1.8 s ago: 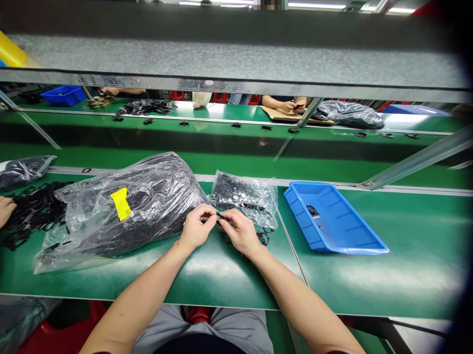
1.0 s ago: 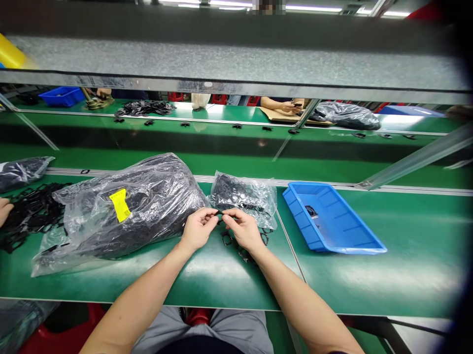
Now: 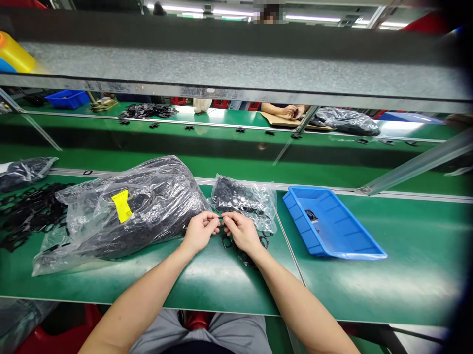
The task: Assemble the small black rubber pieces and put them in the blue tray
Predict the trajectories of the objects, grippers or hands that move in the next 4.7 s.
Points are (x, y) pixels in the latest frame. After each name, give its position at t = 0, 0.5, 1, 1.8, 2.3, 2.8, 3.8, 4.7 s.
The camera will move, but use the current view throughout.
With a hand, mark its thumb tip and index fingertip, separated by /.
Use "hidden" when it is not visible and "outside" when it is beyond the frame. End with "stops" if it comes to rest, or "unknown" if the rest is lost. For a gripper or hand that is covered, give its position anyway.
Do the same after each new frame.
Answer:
black rubber frame assembly: (221, 217) (221, 218) (220, 218) (279, 218) (322, 219) stops
small black frame piece: hidden hidden hidden hidden hidden (248, 212) (221, 219) (218, 217)
right hand: (224, 218)/(220, 218) (224, 218)/(221, 218) (222, 221)/(221, 213) (312, 195)/(310, 194) (245, 215)/(245, 212) (254, 207)/(253, 211) (229, 224)/(228, 224) (219, 241)/(225, 232)

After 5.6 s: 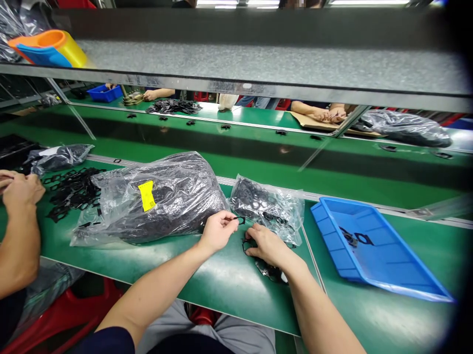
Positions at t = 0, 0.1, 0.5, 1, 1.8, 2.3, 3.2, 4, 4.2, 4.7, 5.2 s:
thin black rubber ring: (248, 245) (248, 245) (249, 245) (250, 240) (246, 221) stops
right hand: (248, 249)/(248, 241) (248, 250)/(249, 241) (249, 250)/(249, 240) (247, 238)/(245, 238) (248, 220)/(249, 216) (246, 222)/(248, 217) (246, 221)/(249, 219) (246, 223)/(247, 216) (247, 222)/(248, 216) (248, 222)/(251, 217) (248, 222)/(251, 219)

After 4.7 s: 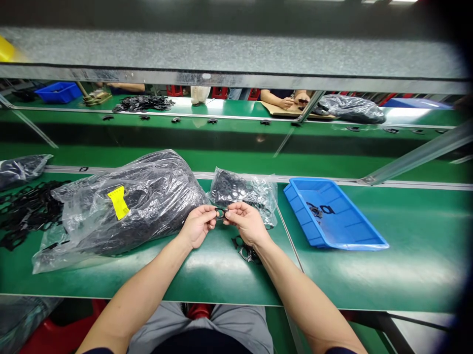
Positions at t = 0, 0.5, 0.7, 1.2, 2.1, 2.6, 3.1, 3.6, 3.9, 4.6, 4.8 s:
left hand: (218, 212)/(215, 211) (218, 213)/(215, 210) (218, 212)/(214, 210) (219, 214)/(215, 212) (221, 217)/(222, 215) (221, 218)/(222, 216) (221, 214)/(221, 214) (220, 213)/(220, 212) (220, 213)/(220, 213) (219, 220)/(225, 215) (221, 223)/(228, 219)

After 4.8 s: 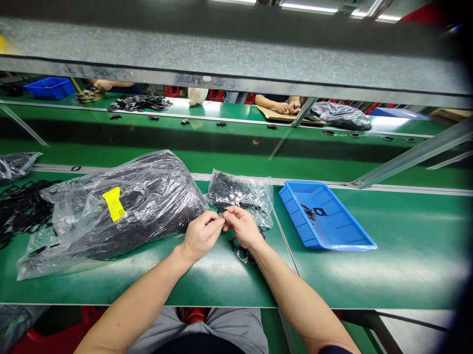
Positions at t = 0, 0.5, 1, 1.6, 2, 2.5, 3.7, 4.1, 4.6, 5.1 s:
left hand: (219, 225)/(226, 221) (217, 216)/(218, 212) (217, 216)/(215, 212) (217, 218)/(218, 215) (217, 218)/(218, 216) (217, 218)/(218, 215) (214, 218)/(216, 216) (213, 217)/(215, 218) (214, 217)/(215, 216) (216, 217)/(214, 213)

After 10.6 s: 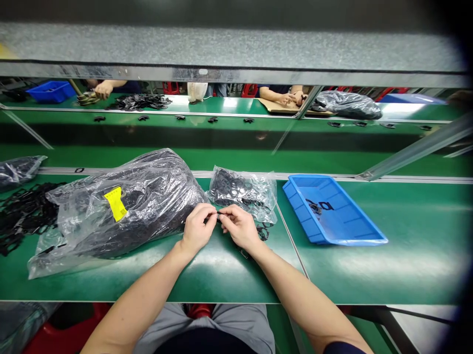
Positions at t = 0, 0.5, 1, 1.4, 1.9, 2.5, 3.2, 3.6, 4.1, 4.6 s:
small black frame piece: (218, 212) (218, 212) (217, 212) (218, 213) (218, 212) (266, 207) (322, 200) stops
thin black rubber ring: (218, 212) (218, 212) (217, 212) (218, 213) (218, 212) (266, 207) (322, 200) stops
thin black rubber ring: hidden hidden hidden hidden hidden (239, 240) (239, 240) (233, 232) (228, 230) (221, 218)
small black frame piece: hidden hidden hidden hidden hidden hidden (244, 201) (246, 199) (254, 191) (229, 204)
left hand: (215, 215)/(219, 214) (215, 214)/(216, 214) (215, 214)/(218, 216) (216, 213)/(215, 209) (218, 214)/(218, 213) (220, 215)/(220, 210) (234, 253)/(242, 251) (233, 242)/(237, 242) (224, 225)/(229, 223) (223, 221)/(222, 218)
right hand: (220, 216)/(218, 214) (222, 217)/(219, 214) (222, 217)/(218, 215) (221, 217)/(218, 215) (219, 217)/(218, 216) (300, 179)/(297, 181) (247, 204)/(243, 201) (248, 197)/(245, 194) (258, 191)/(254, 186) (234, 206)/(229, 205)

